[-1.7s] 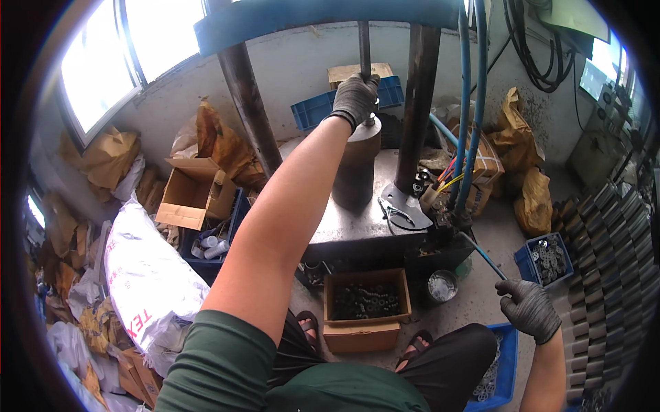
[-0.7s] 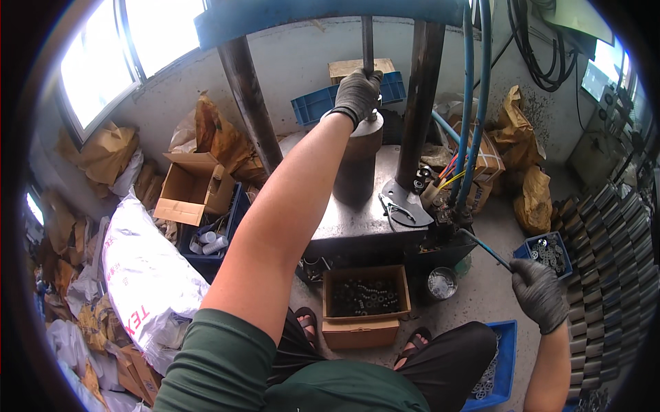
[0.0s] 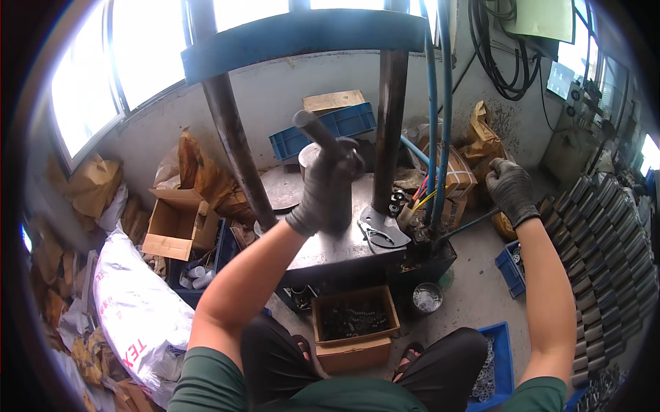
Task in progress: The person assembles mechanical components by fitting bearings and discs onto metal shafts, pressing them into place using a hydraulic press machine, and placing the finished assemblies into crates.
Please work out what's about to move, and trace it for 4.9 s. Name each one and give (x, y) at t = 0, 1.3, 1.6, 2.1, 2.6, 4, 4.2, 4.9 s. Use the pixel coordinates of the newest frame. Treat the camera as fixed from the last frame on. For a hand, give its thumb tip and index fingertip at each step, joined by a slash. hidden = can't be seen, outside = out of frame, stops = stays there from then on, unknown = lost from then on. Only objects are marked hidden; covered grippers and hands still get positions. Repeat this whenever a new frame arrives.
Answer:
blue press lever with chrome ball knob: (469, 224) (478, 258) stops
steel pressing tube: (320, 134) (307, 245) (307, 245) (307, 245) (308, 239) (313, 244) stops
assembled shaft with rotor: (351, 165) (358, 281) (353, 284) (378, 324) (382, 310) (344, 289) (353, 291) (528, 328)
left hand: (348, 156)/(355, 148) (360, 288)/(361, 271) (358, 289)/(357, 271) (362, 320)/(377, 302) (317, 264)/(319, 256) (344, 286)/(341, 275) (344, 294)/(347, 282) (357, 304)/(370, 293)
right hand: (494, 171)/(494, 167) (377, 287)/(363, 275) (381, 285)/(359, 293) (387, 277)/(361, 287) (397, 272)/(373, 284) (362, 283)/(357, 285) (357, 296)/(352, 293) (517, 343)/(520, 336)

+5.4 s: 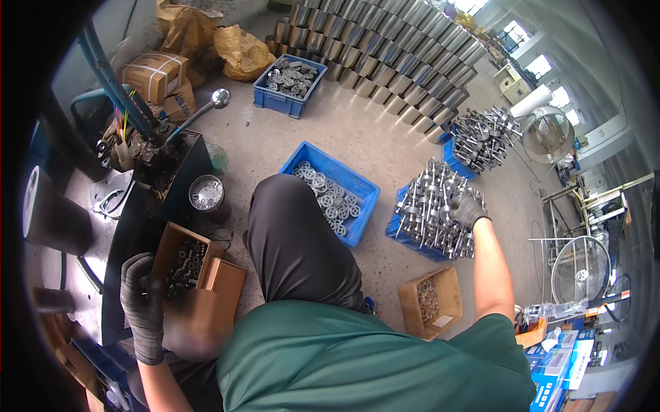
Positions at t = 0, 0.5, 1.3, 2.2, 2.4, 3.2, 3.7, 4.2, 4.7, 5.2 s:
bunch of steel shafts: hidden hidden hidden hidden hidden hidden (187, 399) (192, 401) (84, 361) (76, 287)
left hand: (155, 277)/(149, 261) (91, 271)/(85, 260) (90, 274)/(83, 267) (194, 393)/(191, 394) (191, 392)/(186, 395) (188, 388)/(190, 393) (199, 390)/(202, 394) (195, 393)/(197, 393) (107, 360)/(98, 353) (96, 277)/(86, 275)
right hand: (452, 212)/(450, 205) (389, 153)/(391, 150) (188, 215)/(187, 211) (196, 197)/(196, 196) (201, 192)/(202, 191) (205, 189)/(207, 187) (205, 193)/(208, 189) (199, 202)/(200, 197) (195, 223)/(192, 219) (211, 227)/(209, 223)

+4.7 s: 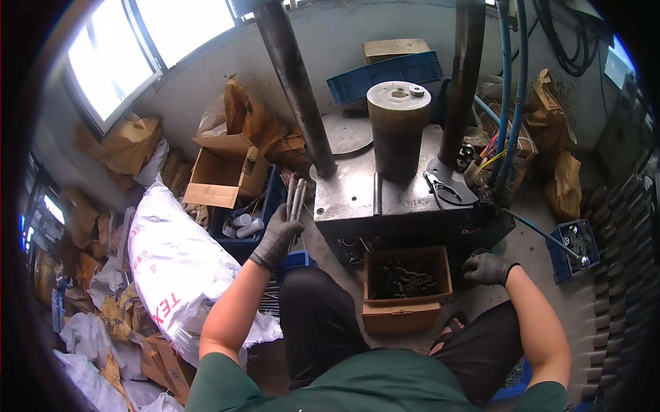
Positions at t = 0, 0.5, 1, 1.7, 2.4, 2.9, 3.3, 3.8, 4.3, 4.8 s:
bunch of steel shafts: (295, 204) (362, 185) (366, 190) stops
left hand: (301, 226)/(300, 214) (371, 199)/(362, 184) (354, 187)/(351, 181) (359, 195)/(358, 189) (359, 196)/(359, 189) (355, 200)/(350, 184) (354, 180)/(352, 176) (366, 182)/(369, 176) (374, 180)/(378, 170) (374, 193)/(376, 184)
right hand: (467, 277)/(464, 270) (468, 290)/(466, 285) (447, 289)/(444, 281) (400, 288)/(393, 277) (395, 290)/(386, 280) (402, 292)/(391, 282) (417, 281)/(406, 270) (408, 205)/(407, 196) (407, 197)/(407, 182) (421, 205)/(425, 199)

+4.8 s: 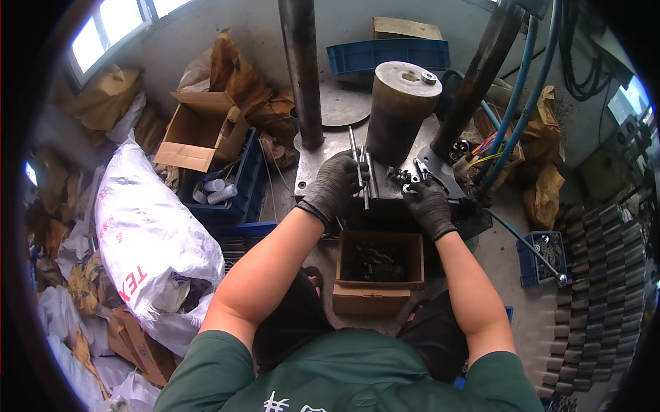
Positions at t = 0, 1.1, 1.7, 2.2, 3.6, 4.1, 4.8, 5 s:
single stepped steel shaft: (356, 157) (375, 184) (368, 184) (365, 182) (409, 190) (393, 183) (389, 187) (387, 186)
handful of small bearings: (402, 177) (392, 173) (383, 171) (399, 170) stops
small ball bearing: hidden hidden hidden (415, 179) (406, 212) (419, 206) (409, 216) (408, 216)
left hand: (364, 173)/(367, 164) (382, 194)/(381, 184) (368, 185)/(370, 179) (369, 187)/(372, 179) (402, 218)/(401, 206) (404, 214)/(406, 198) (410, 212)/(409, 200) (410, 214)/(407, 197)
right hand: (408, 192)/(412, 186) (395, 179)/(396, 173) (388, 182)/(386, 172) (393, 203)/(396, 198) (444, 197)/(431, 192) (415, 217)/(420, 196) (406, 228)/(411, 200) (405, 230)/(408, 205)

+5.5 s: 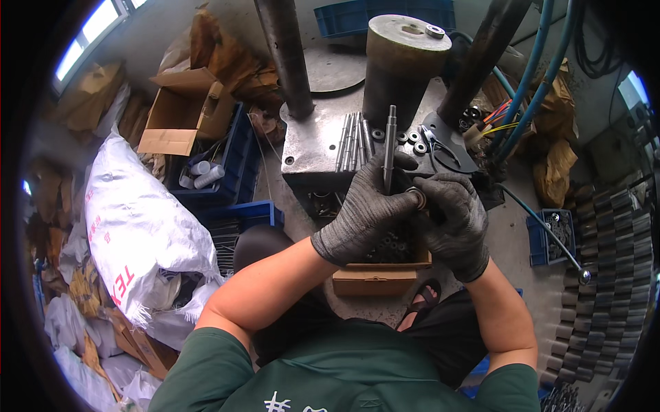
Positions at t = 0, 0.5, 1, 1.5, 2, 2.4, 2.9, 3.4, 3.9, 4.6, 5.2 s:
single stepped steel shaft: (389, 157) (406, 163) (430, 187) (432, 194) (435, 192) (432, 193) (440, 182) (436, 158) (448, 142) (460, 31) (464, 118)
small ball bearing: (416, 198) (443, 173) (451, 168) (452, 177) (451, 178) (446, 178) (458, 171) (440, 155) hidden hidden hidden
left hand: (421, 199)/(414, 164) (411, 188)/(414, 180) (418, 203)/(415, 200) (423, 208)/(420, 201) (421, 209)/(421, 203) (421, 211)/(419, 205) (425, 200)/(424, 188) (408, 182)/(398, 174) (419, 259)/(418, 240) (412, 270)/(415, 254) (412, 277)/(414, 262)
right hand: (417, 211)/(423, 181) (434, 187)/(442, 169) (464, 173)/(456, 154) (463, 171)/(443, 157) (464, 172)/(440, 159) (452, 179)/(431, 168) (466, 165)/(429, 143) (434, 151)/(417, 152) (449, 122)/(443, 123) (437, 36)/(450, 40) (453, 125)/(462, 127)

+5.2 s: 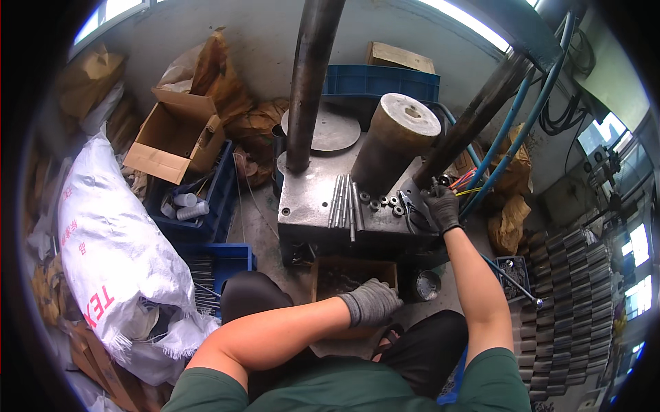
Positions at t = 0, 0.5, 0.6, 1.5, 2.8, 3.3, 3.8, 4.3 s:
single stepped steel shaft: (435, 185) (459, 281) (462, 317) hidden (456, 360) (453, 382) hidden hidden
perforated metal rotor disc: hidden hidden hidden hidden hidden (451, 361) (447, 332) (431, 258)
left hand: (389, 320)/(390, 307) (374, 316)/(381, 302) (372, 314)/(380, 299) (217, 172)/(225, 168) (241, 186)/(244, 185) (237, 183)/(240, 181) (346, 218)/(348, 209) (397, 295)/(402, 285)
right hand: (425, 191)/(432, 193) (455, 289)/(456, 286) (458, 322)/(457, 320) (441, 381)/(440, 379) (447, 353)/(446, 354) (453, 354)/(454, 364) (453, 334)/(454, 332) (423, 275)/(425, 247)

